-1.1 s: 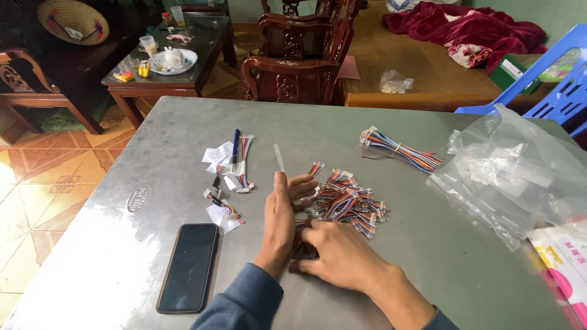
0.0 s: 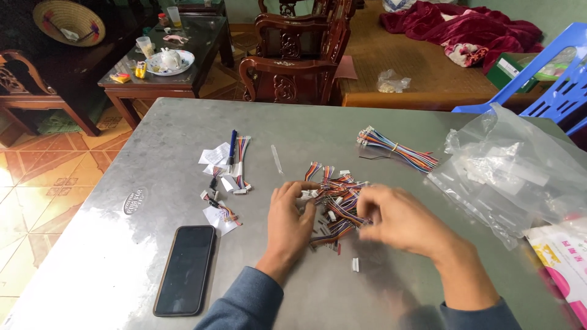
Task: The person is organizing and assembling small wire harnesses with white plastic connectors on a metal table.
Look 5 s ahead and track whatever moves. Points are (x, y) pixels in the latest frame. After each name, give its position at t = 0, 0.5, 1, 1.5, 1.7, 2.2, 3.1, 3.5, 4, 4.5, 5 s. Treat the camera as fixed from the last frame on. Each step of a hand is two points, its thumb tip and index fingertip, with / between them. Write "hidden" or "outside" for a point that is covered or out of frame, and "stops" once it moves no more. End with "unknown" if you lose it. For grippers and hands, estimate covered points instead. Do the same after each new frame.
pile of short multicolored wire harnesses: (338, 207) (339, 205) (336, 209) (337, 207) (335, 208) (335, 208) (334, 207) (332, 206) (332, 206) (339, 212) (339, 225)
small white plastic connector: (345, 172) (345, 172) (345, 172) (345, 172) (345, 172) (345, 172) (345, 172) (345, 172) (345, 172) (315, 154) (329, 166)
left hand: (310, 205)/(316, 192) (328, 220)/(323, 208) (316, 208)/(319, 201) (312, 211)/(320, 194) (310, 212)/(325, 196) (305, 218)/(328, 195) (312, 217)/(335, 196) (315, 212)/(329, 197) (312, 206)/(318, 190) (298, 198)/(311, 186) (300, 205)/(311, 189)
right hand: (361, 236)/(362, 219) (354, 218)/(348, 191) (352, 209)/(349, 205) (341, 235)/(335, 196) (342, 226)/(339, 206) (334, 231)/(335, 174) (334, 221)/(323, 176) (338, 221)/(331, 185) (333, 220)/(336, 186) (318, 158)/(317, 153) (333, 189)/(331, 181)

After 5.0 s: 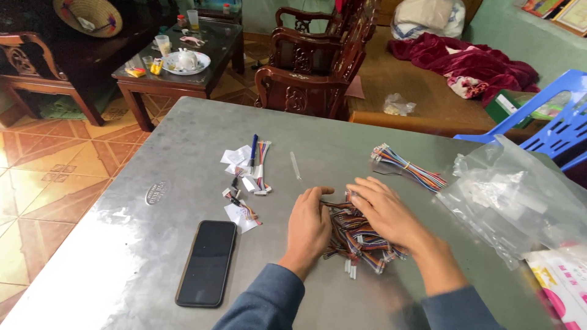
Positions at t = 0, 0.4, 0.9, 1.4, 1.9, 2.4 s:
pile of short multicolored wire harnesses: (356, 231) (356, 224) (357, 216) (349, 206) stops
small white plastic connector: (348, 175) (358, 185) stops
left hand: (320, 209)/(331, 194) (332, 206)/(338, 193) (323, 197)/(333, 187) (307, 185)/(321, 196) (314, 185)/(330, 203) (338, 206)/(341, 223)
right hand: (353, 197)/(348, 189) (356, 249)/(359, 203) (372, 216)/(377, 191) (381, 217)/(382, 209) (349, 222)/(349, 215) (356, 219)/(360, 202)

